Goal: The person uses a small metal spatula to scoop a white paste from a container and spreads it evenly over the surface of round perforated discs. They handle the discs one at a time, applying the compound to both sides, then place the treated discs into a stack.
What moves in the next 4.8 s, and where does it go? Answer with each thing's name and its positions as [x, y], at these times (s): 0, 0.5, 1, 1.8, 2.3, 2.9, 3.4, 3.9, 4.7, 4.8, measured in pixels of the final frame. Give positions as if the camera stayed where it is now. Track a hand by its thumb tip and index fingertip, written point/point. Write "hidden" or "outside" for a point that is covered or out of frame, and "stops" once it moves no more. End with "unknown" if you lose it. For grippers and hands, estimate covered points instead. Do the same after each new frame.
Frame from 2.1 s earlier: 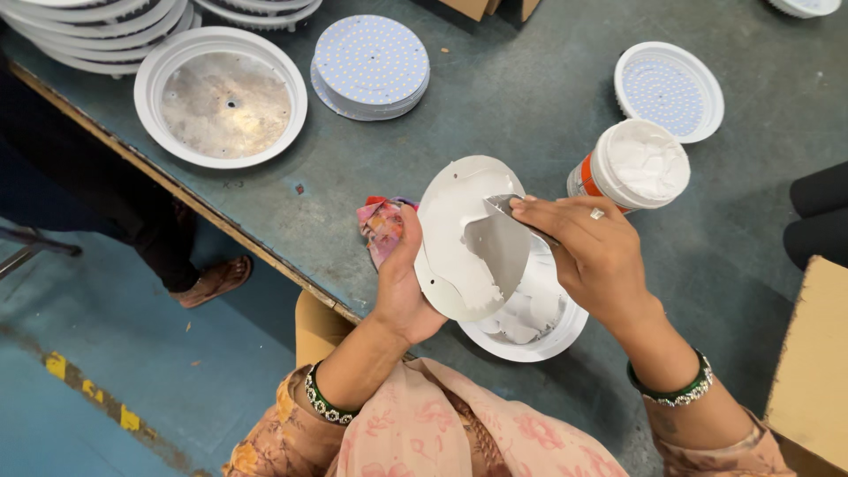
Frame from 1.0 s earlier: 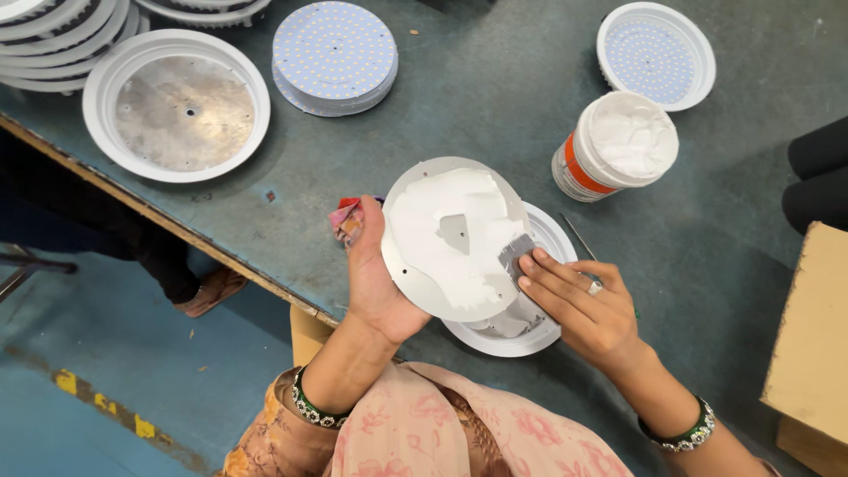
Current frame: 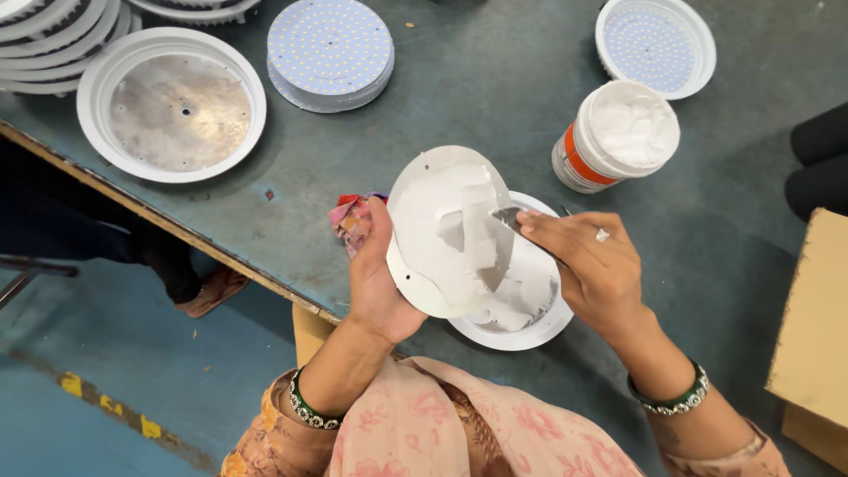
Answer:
round perforated LED disc: [450, 231] [454, 224] [458, 211] [488, 210] [472, 203] [468, 214] [480, 231] [473, 231] [483, 235] [484, 234]
small metal spatula: [509, 217] [508, 246] [511, 227] [514, 175] [498, 274] [463, 263] [498, 155] [472, 239] [533, 189] [528, 189]
left hand: [377, 202]/[438, 190] [381, 191]/[446, 179] [390, 183]/[447, 169] [422, 185]/[489, 172] [410, 180]/[475, 164] [406, 184]/[477, 172] [418, 202]/[487, 189] [408, 195]/[477, 185] [416, 200]/[490, 190] [418, 199]/[492, 189]
right hand: [547, 240]/[531, 228] [546, 273]/[520, 261] [543, 248]/[522, 235] [556, 191]/[531, 173] [541, 291]/[519, 272] [509, 286]/[481, 272] [540, 178]/[516, 156] [517, 249]/[496, 238] [573, 219]/[550, 190] [562, 214]/[544, 191]

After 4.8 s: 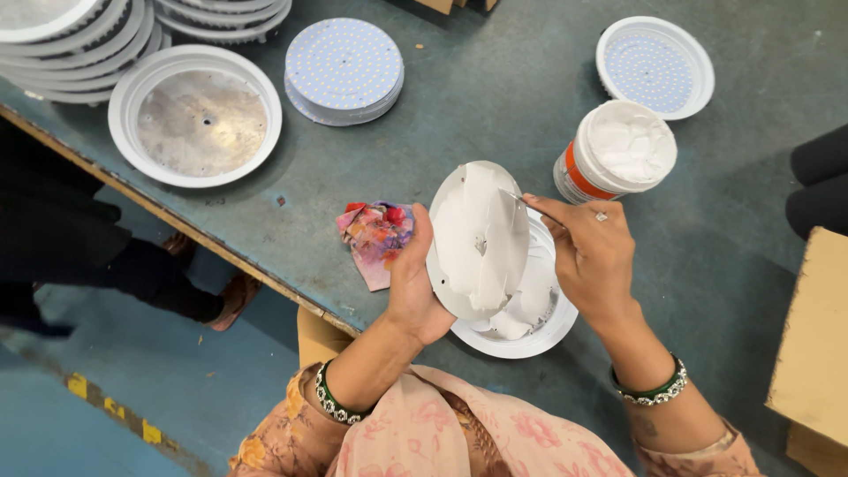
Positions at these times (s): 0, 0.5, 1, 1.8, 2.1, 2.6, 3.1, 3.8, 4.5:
round perforated LED disc: [477, 241] [473, 220] [474, 224] [464, 216] [464, 217] [456, 216] stops
small metal spatula: [518, 199] [496, 292] [468, 181] [493, 189] [491, 179] [432, 208] [448, 248] [479, 305] [475, 300]
left hand: [414, 208]/[485, 199] [411, 186]/[476, 173] [422, 194]/[481, 187] [410, 186]/[471, 170] [418, 184]/[472, 165] [398, 173]/[468, 177] [389, 168]/[466, 167] [378, 164]/[461, 165] [380, 179]/[454, 169]
right hand: [551, 223]/[533, 201] [532, 310]/[514, 293] [506, 204]/[480, 178] [498, 201]/[484, 180] [488, 183]/[483, 164] [465, 234]/[443, 216] [483, 274]/[467, 258] [522, 329]/[500, 325] [525, 323]/[490, 308]

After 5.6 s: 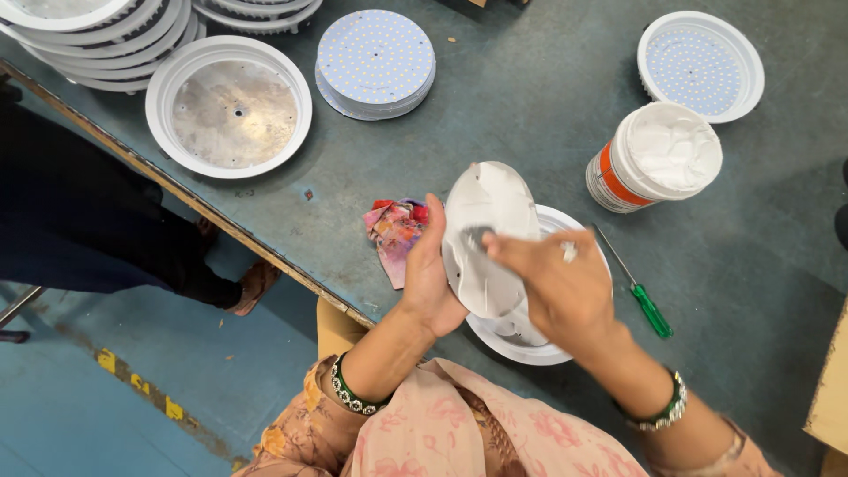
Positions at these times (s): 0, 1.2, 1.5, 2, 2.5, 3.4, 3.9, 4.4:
round perforated LED disc: [490, 236] [512, 223] [528, 245] [537, 279] [527, 284] stops
small metal spatula: [478, 238] [687, 284] [696, 286] [682, 278] [642, 280] [648, 279] [632, 277] [636, 274]
colorful floral cloth rag: [394, 235] [394, 235] [394, 235] [394, 235] [421, 221] [482, 229] [518, 314] [380, 218]
left hand: [428, 196]/[497, 194] [482, 195]/[520, 190] [533, 314]/[574, 288] [528, 278]/[532, 228] [430, 249]/[441, 218] [460, 245]/[485, 232] [503, 322]/[534, 314] [390, 255]/[393, 217]
right hand: [525, 258]/[496, 245] [693, 288]/[696, 282] [702, 293]/[707, 285] [688, 286]/[691, 280] [663, 290]/[661, 278] [654, 291]/[652, 280] [640, 292]/[637, 281] [645, 288]/[644, 278]

